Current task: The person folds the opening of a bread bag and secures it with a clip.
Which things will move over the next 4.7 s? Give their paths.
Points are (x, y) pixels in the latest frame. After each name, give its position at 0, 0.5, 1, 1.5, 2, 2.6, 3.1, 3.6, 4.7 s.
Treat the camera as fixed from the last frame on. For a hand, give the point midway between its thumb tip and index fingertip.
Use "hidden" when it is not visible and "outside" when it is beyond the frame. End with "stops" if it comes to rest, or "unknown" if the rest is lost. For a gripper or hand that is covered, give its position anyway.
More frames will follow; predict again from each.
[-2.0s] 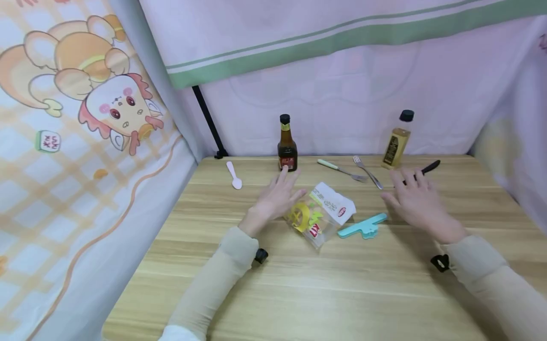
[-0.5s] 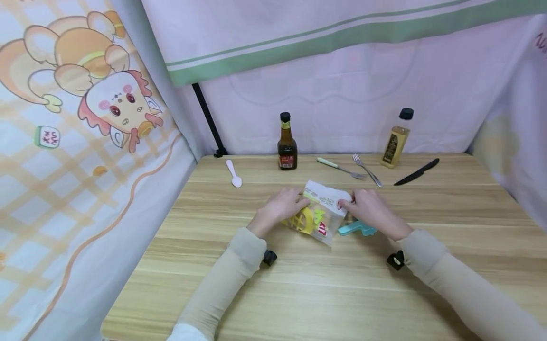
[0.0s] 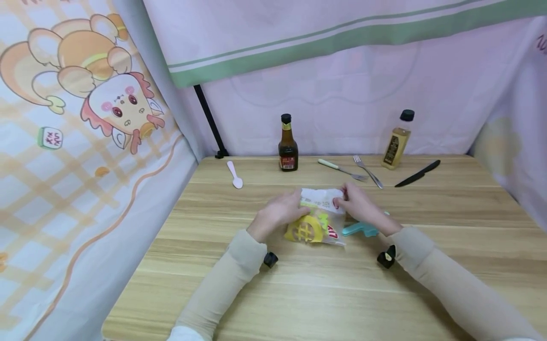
left hand: (301, 198) (312, 185) (310, 191) (307, 191) (307, 190) (305, 187) (307, 186) stops
right hand: (332, 198) (320, 193) (316, 191) (317, 191) (318, 191) (322, 187) (320, 188) (317, 189) (315, 187)

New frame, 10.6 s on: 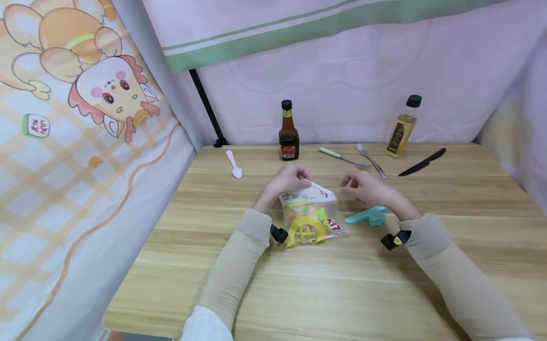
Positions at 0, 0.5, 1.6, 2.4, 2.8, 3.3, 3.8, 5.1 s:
turquoise bag clip: (369, 214) (369, 216) (356, 193) (349, 184) (348, 193) (347, 195) (346, 196) (333, 190)
right hand: (337, 189) (366, 217) (355, 185) (345, 177) (345, 185) (343, 188) (344, 188) (331, 182)

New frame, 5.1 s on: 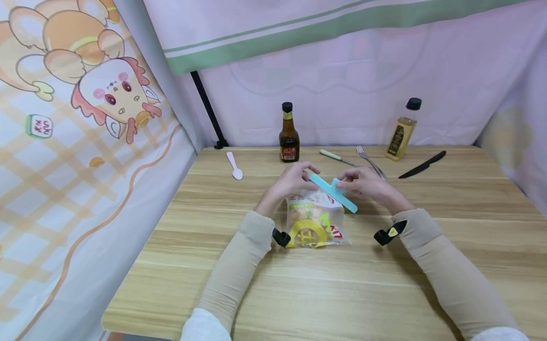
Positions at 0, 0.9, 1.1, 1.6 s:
clear bread bag with yellow print: (315, 217) (324, 208) (327, 206) (330, 205)
turquoise bag clip: (333, 191) (342, 183) (344, 182) (348, 186)
right hand: (331, 184) (340, 174) (343, 172) (349, 176)

